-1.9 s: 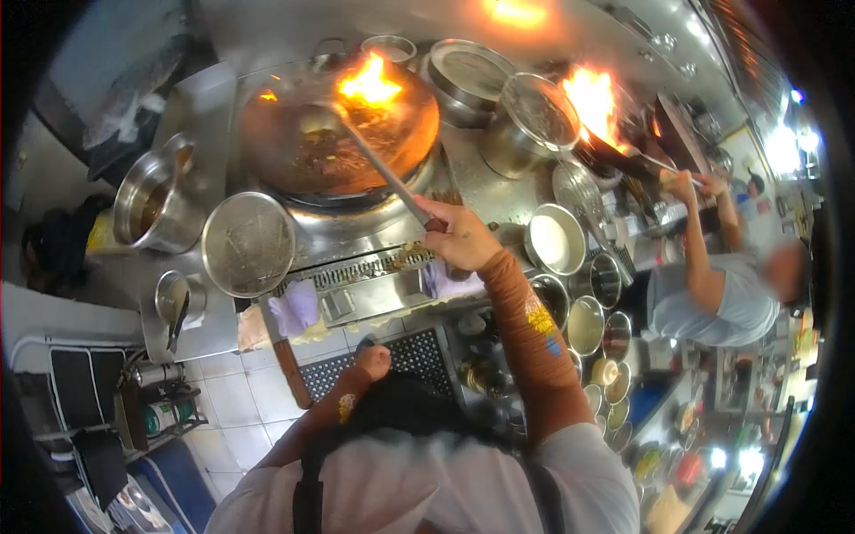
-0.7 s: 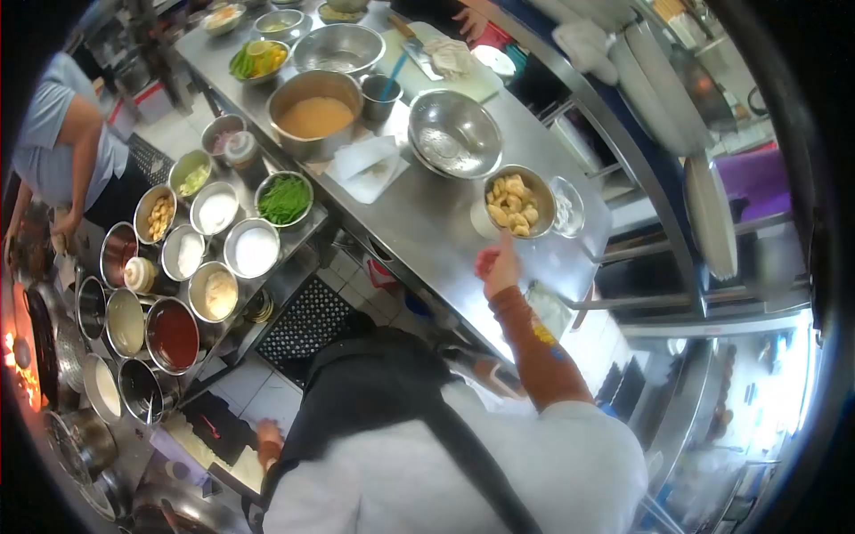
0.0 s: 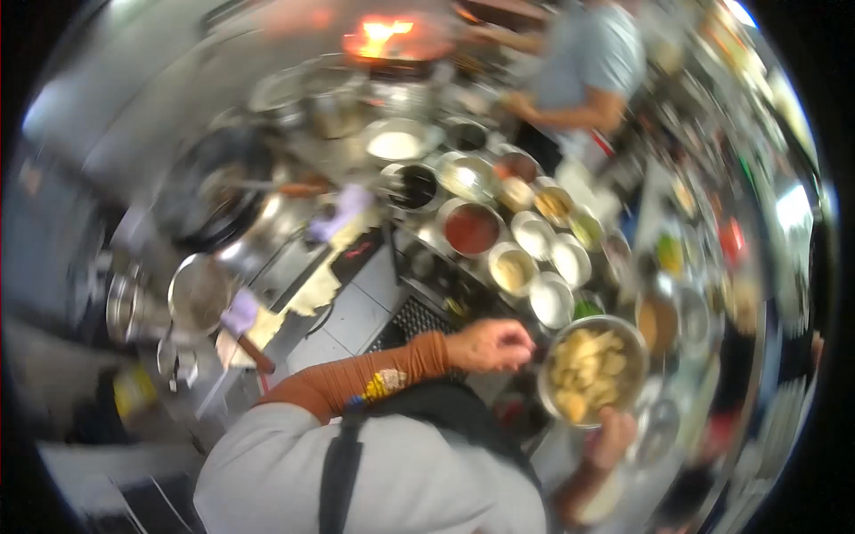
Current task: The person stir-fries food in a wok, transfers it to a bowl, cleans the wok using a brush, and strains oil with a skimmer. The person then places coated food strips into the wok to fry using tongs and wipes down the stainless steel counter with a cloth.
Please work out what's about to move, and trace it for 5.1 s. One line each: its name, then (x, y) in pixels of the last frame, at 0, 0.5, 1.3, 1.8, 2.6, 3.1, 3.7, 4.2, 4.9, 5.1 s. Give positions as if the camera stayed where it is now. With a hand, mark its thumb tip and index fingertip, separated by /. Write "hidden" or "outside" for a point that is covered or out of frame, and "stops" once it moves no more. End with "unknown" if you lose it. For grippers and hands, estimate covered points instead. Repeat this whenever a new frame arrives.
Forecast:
long steel ladle with wooden handle: (261, 186) (270, 188) (279, 165) (260, 182) stops
steel mixing bowl: (593, 371) (217, 224) (168, 165) (192, 178) (498, 321) (439, 318) (572, 394) (595, 465) hidden hidden
batch of fried food pieces: (588, 374) (228, 229) (218, 198) stops
left hand: (525, 354)/(527, 351) (198, 261)/(199, 262) (172, 186)/(169, 186) (194, 212)/(194, 218) (471, 335)/(467, 339) (411, 335)/(409, 341) (550, 379)/(540, 378) (565, 430)/(561, 426) (264, 326)/(241, 317) (256, 354)/(230, 340)
right hand: (606, 412)/(606, 423) (264, 195)/(262, 180) (294, 197)/(288, 172) (299, 233)/(283, 199) (514, 324)/(516, 309) (413, 321)/(419, 319) (532, 418)/(532, 414) (564, 420)/(563, 418) (362, 274)/(366, 277) (333, 267)/(336, 263)

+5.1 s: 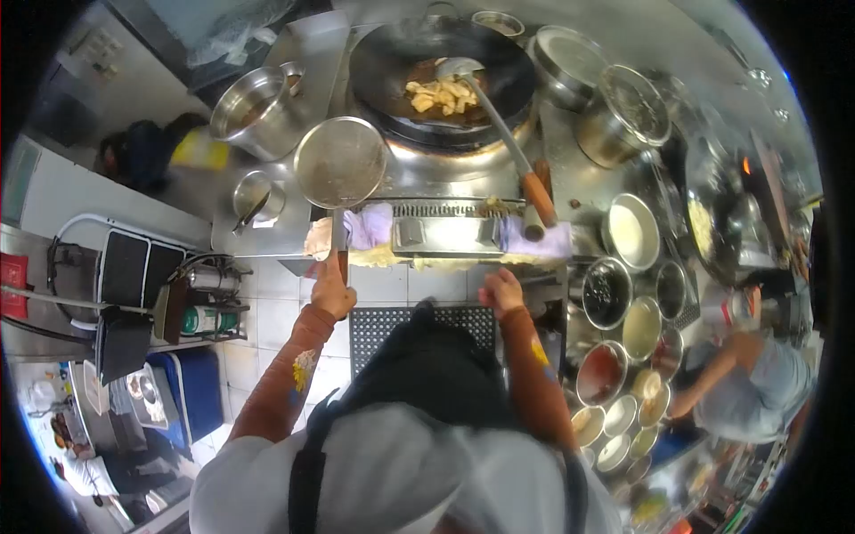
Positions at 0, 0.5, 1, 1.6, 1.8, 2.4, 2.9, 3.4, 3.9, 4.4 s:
long steel ladle with wooden handle: (498, 125) (498, 125) (498, 125) (498, 125) (498, 125) (526, 162) (504, 120) (499, 114) (516, 106) (525, 152)
batch of fried food pieces: (441, 96) (441, 96) (441, 96) (441, 96) (441, 96) (447, 83) (442, 49) (449, 63) (445, 80) (449, 88)
purple cloth: (369, 224) (368, 224) (420, 197) (400, 135) (429, 123) (456, 147) (449, 176) (455, 168) (442, 130) (452, 136)
left hand: (348, 286)/(334, 249) (360, 235)/(345, 229) (419, 236)/(412, 221) (393, 138)/(395, 137) (423, 109)/(432, 112) (448, 127)/(461, 127) (444, 159)/(451, 158) (451, 150)/(461, 153) (442, 109)/(444, 115) (436, 119)/(450, 125)
right hand: (486, 275)/(490, 270) (462, 284)/(470, 277) (416, 203)/(410, 203) (416, 118)/(420, 115) (476, 127)/(484, 93) (607, 269)/(603, 213) (566, 203)/(556, 156) (560, 179)/(544, 143) (560, 188)/(559, 149) (617, 218)/(596, 173)

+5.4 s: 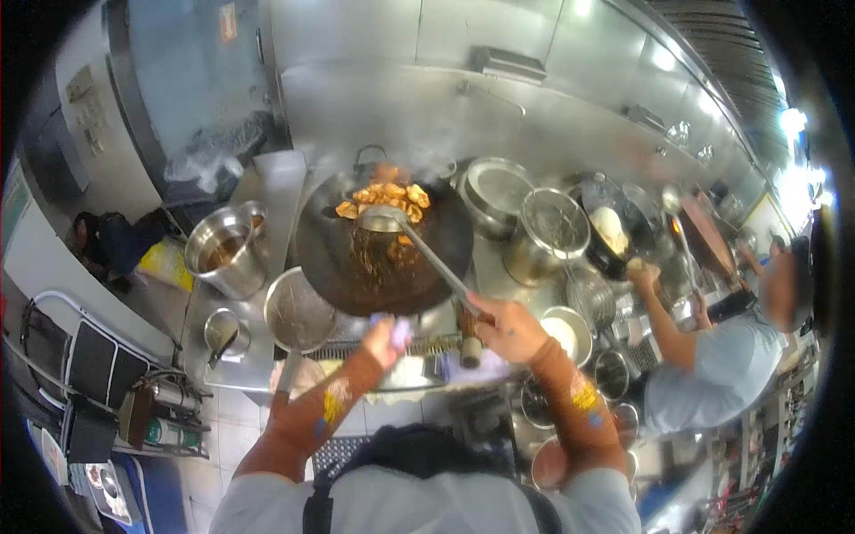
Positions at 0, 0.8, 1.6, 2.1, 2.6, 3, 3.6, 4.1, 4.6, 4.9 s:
large black wok: (385, 240) (380, 235) (383, 245) (383, 237) (367, 247) (377, 247) (386, 275) (346, 314) outside outside
long steel ladle with wooden handle: (433, 262) (427, 268) (435, 261) (436, 280) (485, 251) (448, 268) (418, 307) (393, 362) outside hidden
batch of fried food pieces: (383, 200) (381, 231) (384, 192) (387, 238) (380, 241) (386, 207) (370, 258) (382, 280) (447, 527) outside
purple cloth: (397, 330) (390, 292) (402, 343) (398, 294) (369, 299) (391, 340) (356, 360) (323, 369) (296, 497) outside
left hand: (391, 316)/(398, 317) (380, 276)/(393, 281) (397, 327)/(403, 323) (385, 280)/(397, 281) (361, 281)/(378, 290) (394, 333)/(394, 336) (349, 344)/(358, 346) (325, 355)/(329, 355) (301, 494)/(312, 492) outside
right hand: (484, 328)/(470, 299) (477, 323)/(458, 294) (476, 323)/(466, 293) (498, 335)/(474, 302) (531, 320)/(522, 283) (455, 291)/(453, 286) (454, 333)/(448, 326) (396, 419)/(404, 389) outside unknown

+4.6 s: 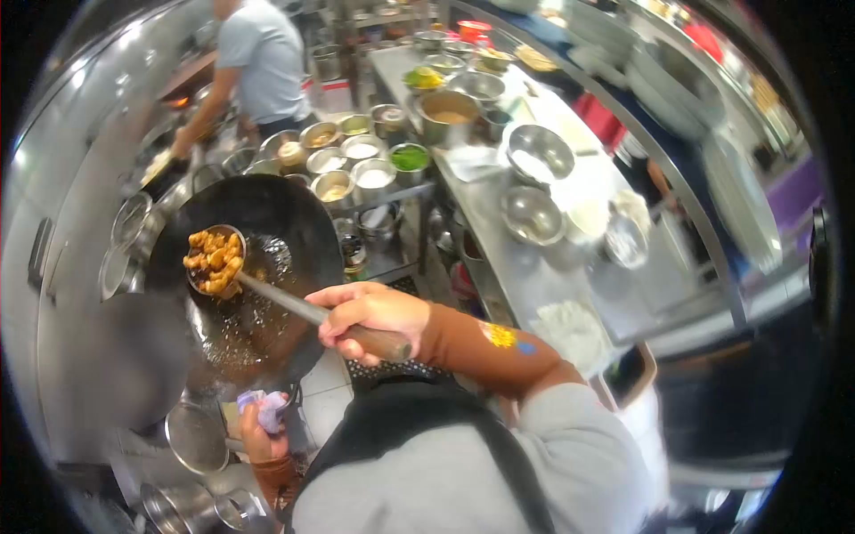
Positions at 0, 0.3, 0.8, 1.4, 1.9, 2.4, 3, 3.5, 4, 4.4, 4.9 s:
large black wok: (247, 280) (383, 259) (409, 301) (364, 354) (360, 372) (361, 375) (366, 378) (349, 359) (178, 352) (140, 379) (134, 367)
long steel ladle with wooden handle: (287, 302) (544, 297) (629, 284) (610, 274) (563, 338) (401, 429) (421, 415) (465, 370) (597, 271) (581, 271) (240, 232)
batch of fried food pieces: (214, 260) (440, 180) (595, 212) (580, 213) stops
purple cloth: (267, 409) (368, 393) (400, 436) (363, 478) (354, 484) (370, 465) (370, 457) (345, 455) (201, 448) (154, 419) (146, 368)
left hand: (254, 401)/(257, 393) (351, 375)/(358, 373) (384, 420)/(389, 415) (352, 458)/(356, 454) (351, 464)/(354, 462) (369, 450)/(373, 450) (368, 444)/(371, 444) (328, 438)/(335, 435) (185, 435)/(194, 430) (142, 410)/(146, 403) (142, 370)/(145, 364)
right hand: (330, 330)/(308, 306) (591, 366)/(565, 324) (630, 332)/(636, 304) (591, 337)/(608, 308) (564, 412)/(577, 368) (427, 477)/(429, 442) (443, 456)/(442, 425) (539, 441)/(514, 403) (584, 341)/(600, 313) (562, 316)/(584, 294) (297, 292)/(291, 259)

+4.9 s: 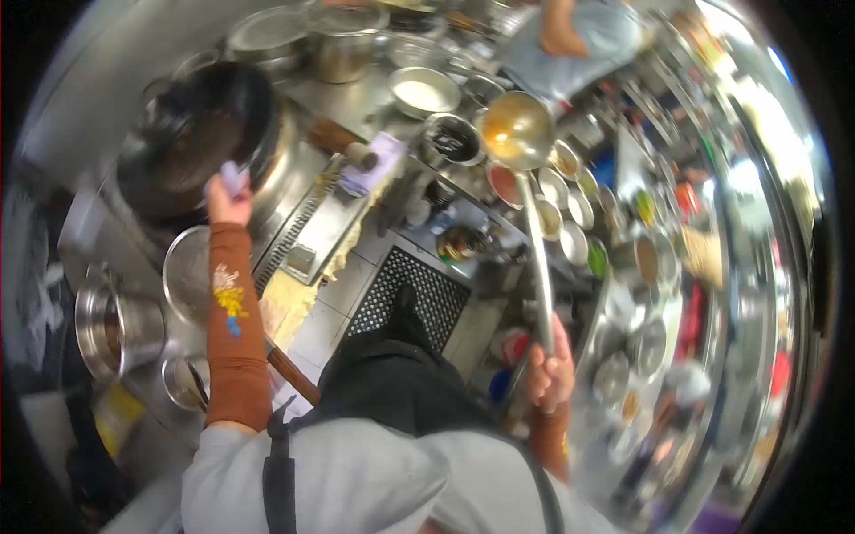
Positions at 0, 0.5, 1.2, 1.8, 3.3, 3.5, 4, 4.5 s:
long steel ladle with wooden handle: (534, 234) (315, 38) (285, 20) (290, 39) (255, 105) (261, 87) (266, 70) (278, 68)
purple cloth: (230, 179) (225, 188) (265, 324) (272, 288) stops
bamboo wok brush: (342, 144) (342, 144) (342, 144) (342, 144) (206, 138) (209, 136) (213, 137) (176, 131)
left hand: (217, 172)/(226, 167) (208, 176)/(221, 176) (257, 319)/(245, 313) (276, 287)/(257, 294) (209, 159)/(203, 146) (216, 154)/(209, 149) (218, 149)/(209, 141) (195, 150)/(191, 139)
right hand: (552, 363)/(551, 313) (357, 70)/(348, 51) (313, 3)/(306, 14) (364, 43)/(343, 30) (316, 78)/(298, 87) (321, 72)/(311, 74) (324, 57)/(313, 53) (346, 49)/(331, 47)

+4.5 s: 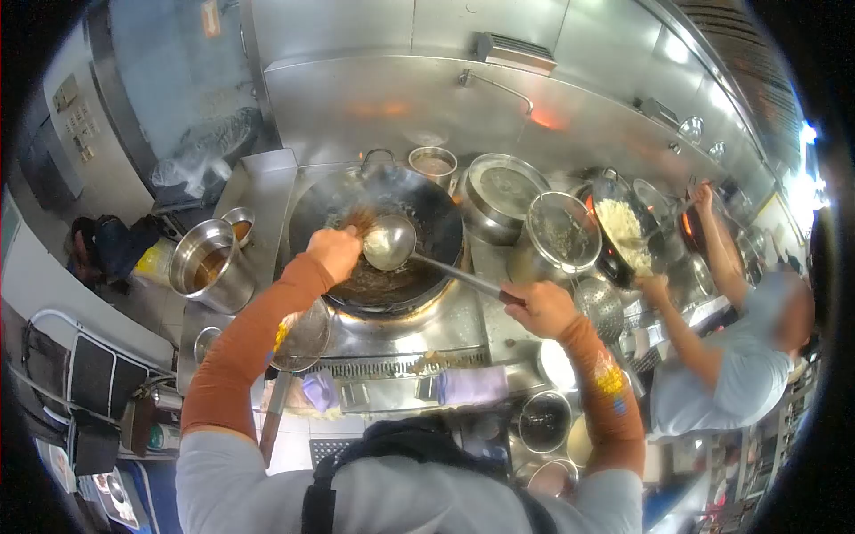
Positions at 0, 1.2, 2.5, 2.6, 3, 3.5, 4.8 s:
long steel ladle with wooden handle: (452, 272) (471, 289) (182, 286) stops
purple cloth: (319, 388) (319, 388) (319, 388) (319, 388) (319, 388) (321, 388) (356, 309)
bamboo wok brush: (357, 226) (368, 227) (353, 279) (382, 284) (339, 239) (335, 252) (385, 262)
left hand: (350, 265)/(355, 252) (363, 235)/(365, 221) (380, 313)/(372, 279) (403, 339)/(394, 303) (305, 390)/(296, 382) (334, 392)/(315, 389) (330, 301)/(359, 306)
right hand: (511, 307)/(504, 292) (530, 343)/(540, 336) (367, 275)/(353, 284) (418, 277)/(410, 275) (351, 237)/(356, 232) (351, 256)/(355, 247) (391, 267)/(394, 254)

